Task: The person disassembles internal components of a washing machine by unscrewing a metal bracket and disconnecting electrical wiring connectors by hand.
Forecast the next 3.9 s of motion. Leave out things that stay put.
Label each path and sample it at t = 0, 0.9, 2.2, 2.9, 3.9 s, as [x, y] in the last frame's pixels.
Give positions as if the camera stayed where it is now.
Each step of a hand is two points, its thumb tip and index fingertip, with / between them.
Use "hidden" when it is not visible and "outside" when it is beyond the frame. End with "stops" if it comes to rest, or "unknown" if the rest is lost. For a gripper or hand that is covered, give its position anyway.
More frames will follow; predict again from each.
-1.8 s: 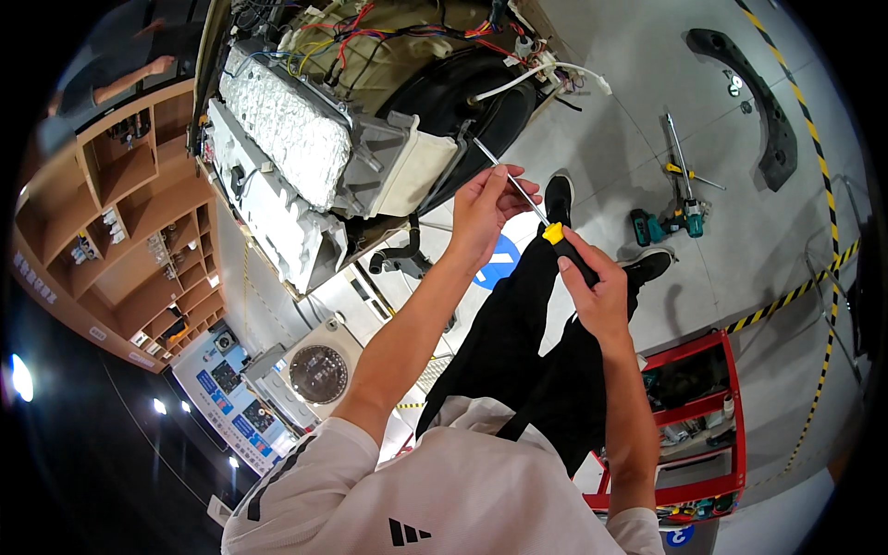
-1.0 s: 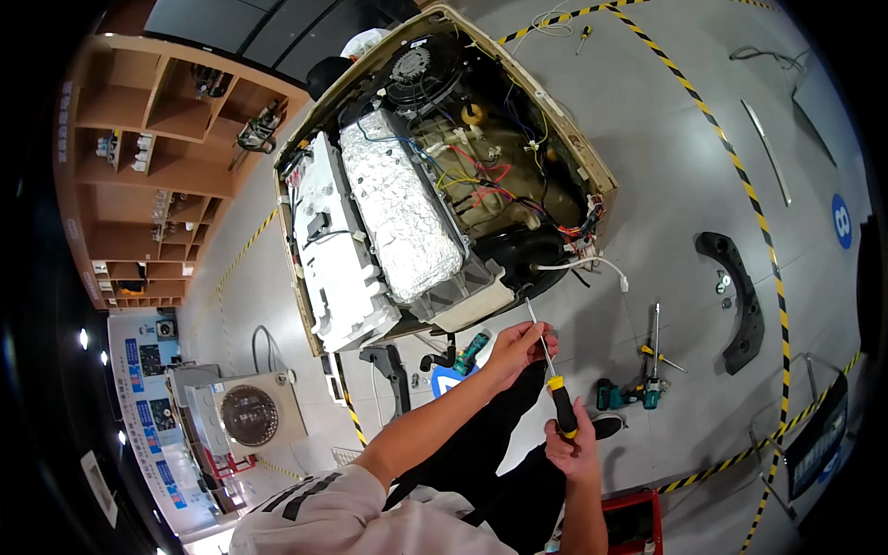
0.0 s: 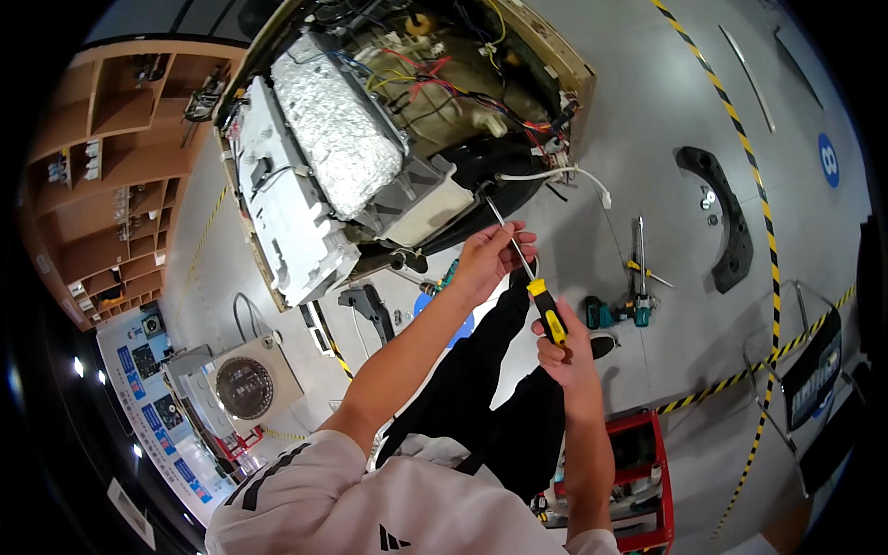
right hand: [569, 301]/[542, 300] [583, 300]/[573, 283] [561, 314]/[568, 287] [563, 323]/[547, 311] [558, 321]/[562, 303]

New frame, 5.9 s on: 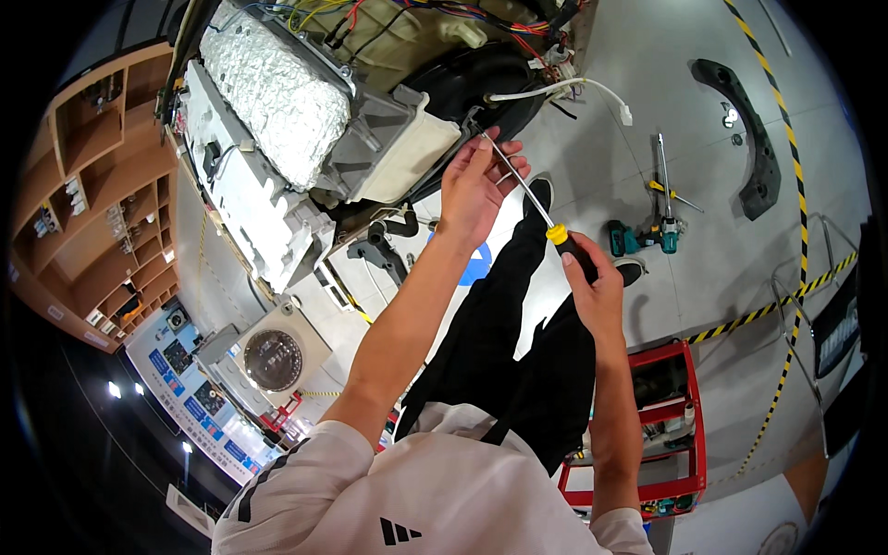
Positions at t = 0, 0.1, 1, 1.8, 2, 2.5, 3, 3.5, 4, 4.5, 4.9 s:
yellow and black screwdriver: [547, 219] [548, 219] [558, 216] [593, 193] [582, 194] [585, 200] [531, 122] [529, 112] [530, 121] [539, 224] [529, 237]
small metal screw: [480, 129] [480, 129] [476, 118] [538, 206] hidden hidden hidden hidden hidden [518, 237] hidden
left hand: [485, 142]/[501, 132] [484, 142]/[499, 132] [475, 124]/[487, 120] [529, 210]/[543, 197] [530, 225]/[543, 204] [441, 239]/[452, 226] [392, 208]/[392, 195] [395, 205]/[400, 200] [393, 254]/[392, 248] [493, 257]/[505, 248] [498, 245]/[510, 246]
right hand: [568, 259]/[575, 236] [568, 259]/[575, 236] [575, 257]/[587, 237] [559, 214]/[546, 217] [548, 217]/[537, 218] [540, 224]/[539, 219] [493, 151]/[501, 138] [484, 136]/[491, 129] [490, 145]/[491, 138] [505, 251]/[508, 243] [512, 261]/[521, 248]

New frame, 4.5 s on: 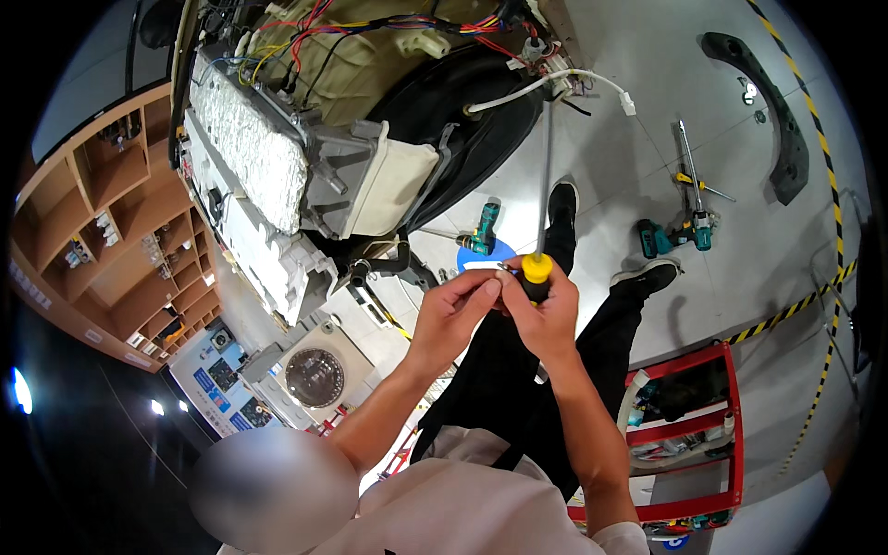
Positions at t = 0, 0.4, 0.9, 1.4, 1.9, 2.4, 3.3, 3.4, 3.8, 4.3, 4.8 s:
yellow and black screwdriver: [540, 243] [532, 257] [534, 254] [520, 255] [542, 256] [505, 169] [468, 177] [461, 177] [495, 193] [545, 325] [576, 519]
U-shaped metal bracket: [429, 187] [429, 187] [429, 187] [429, 187] [429, 187] [433, 195] [389, 231] [386, 234] [381, 262] [404, 344] [457, 521]
left hand: [490, 285]/[504, 273] [498, 269]/[512, 269] [481, 234]/[500, 230] [490, 203]/[514, 229] [523, 200]/[546, 234] [423, 249]/[436, 252] [390, 236]/[406, 235] [387, 237]/[401, 237] [383, 278]/[392, 284] [399, 369]/[407, 377] [454, 472]/[472, 457]
right hand: [503, 277]/[508, 267] [515, 285]/[525, 270] [540, 281]/[544, 276] [524, 280]/[524, 295] [540, 281]/[525, 306] [472, 190]/[482, 182] [437, 198]/[461, 194] [429, 200]/[454, 197] [469, 209]/[480, 207] [510, 327]/[511, 335] [515, 516]/[524, 494]

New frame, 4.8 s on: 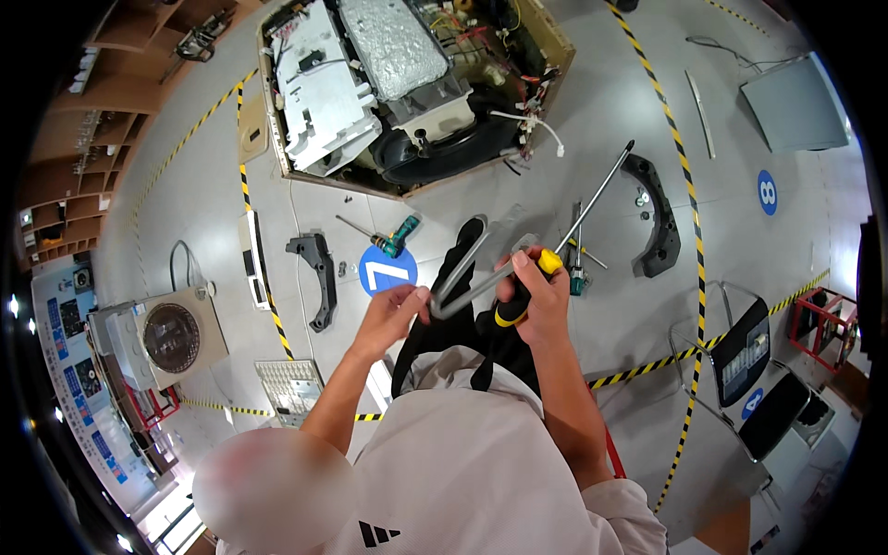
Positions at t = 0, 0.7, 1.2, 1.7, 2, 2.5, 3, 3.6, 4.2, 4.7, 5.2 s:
yellow and black screwdriver: [561, 246] [577, 295] [555, 307] [630, 358] [637, 356] [617, 342] [607, 326] [600, 327] [470, 322] [374, 347] [420, 303]
U-shaped metal bracket: [469, 275] [468, 277] [463, 300] [475, 299] [487, 312] [491, 321] [497, 333] [504, 341] [354, 368] [292, 409] [285, 417]
small metal screw: hidden hidden hidden [554, 326] [550, 318] [542, 307] hidden hidden hidden hidden hidden
left hand: [428, 293]/[432, 300] [441, 236]/[503, 263] [420, 259]/[526, 276] [499, 347]/[485, 264] [508, 357]/[489, 286] [507, 361]/[490, 296] [501, 376]/[500, 307] [502, 359]/[497, 327] [367, 386]/[369, 361] [308, 417]/[311, 412] [302, 420]/[307, 423]
right hand: [519, 257]/[517, 255] [526, 304]/[528, 296] [507, 315]/[515, 302] [557, 336]/[565, 323] [552, 329]/[565, 319] [539, 317]/[557, 315] [537, 336]/[557, 317] [546, 337]/[551, 311] [442, 344]/[444, 333] [371, 362]/[376, 356] [412, 316]/[417, 311]

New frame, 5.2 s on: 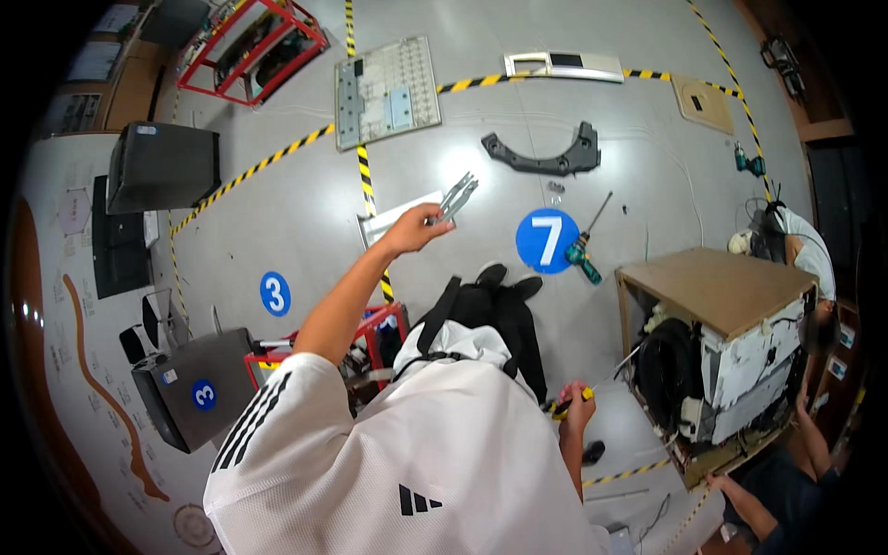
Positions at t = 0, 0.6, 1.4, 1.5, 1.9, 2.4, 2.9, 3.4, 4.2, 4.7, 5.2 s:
yellow and black screwdriver: [587, 394] [585, 376] hidden hidden hidden hidden [500, 361] [497, 440] [609, 438] [658, 425] [672, 415]
U-shaped metal bracket: [454, 200] [448, 136] [468, 89] [469, 93] [465, 100] [463, 101] [463, 101] [463, 101] hidden hidden hidden
left hand: [449, 225]/[440, 226] [443, 154]/[440, 153] [461, 105]/[460, 105] [460, 106]/[460, 105] [455, 111]/[453, 111] [442, 115]/[444, 115] [399, 182]/[390, 185] [529, 235]/[521, 233] [675, 375]/[676, 371] [680, 371]/[680, 371] [672, 369]/[678, 370]
right hand: [575, 382]/[576, 382] [572, 367]/[571, 369] [506, 325]/[506, 328] [500, 322]/[499, 327] [500, 299]/[498, 310] [508, 300]/[506, 306] [492, 343]/[491, 347] [500, 423]/[498, 420] [619, 428]/[618, 421] [665, 422]/[664, 416] [674, 412]/[675, 410]

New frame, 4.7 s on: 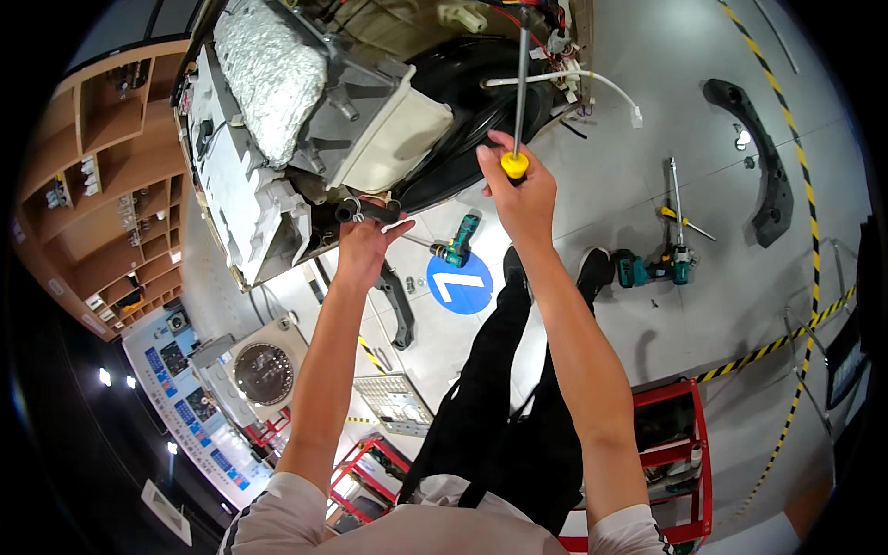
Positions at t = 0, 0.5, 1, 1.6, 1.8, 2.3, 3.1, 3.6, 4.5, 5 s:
yellow and black screwdriver: [516, 144] [478, 120] [471, 114] [493, 140] [534, 197] [604, 281] [506, 405] [230, 267] [236, 180] [211, 194]
bent black rubber hose: [366, 211] [404, 209] [466, 185] [468, 209] [468, 220] [428, 237] [428, 237] [428, 237] [428, 237] hidden
left hand: [377, 206]/[381, 198] [394, 208]/[393, 189] [418, 189]/[417, 190] [439, 181]/[421, 162] [436, 204]/[403, 176] [432, 258]/[408, 226] [481, 432]/[485, 399] [216, 248]/[247, 259] [237, 165]/[231, 176] [225, 192]/[208, 198]
right hand: [484, 152]/[490, 140] [456, 138]/[467, 115] [455, 133]/[460, 113] [481, 152]/[490, 148] [513, 202]/[515, 198] [580, 284]/[580, 283] [516, 400]/[513, 391] [407, 347]/[413, 295] [437, 280]/[454, 250] [574, 155]/[571, 139]

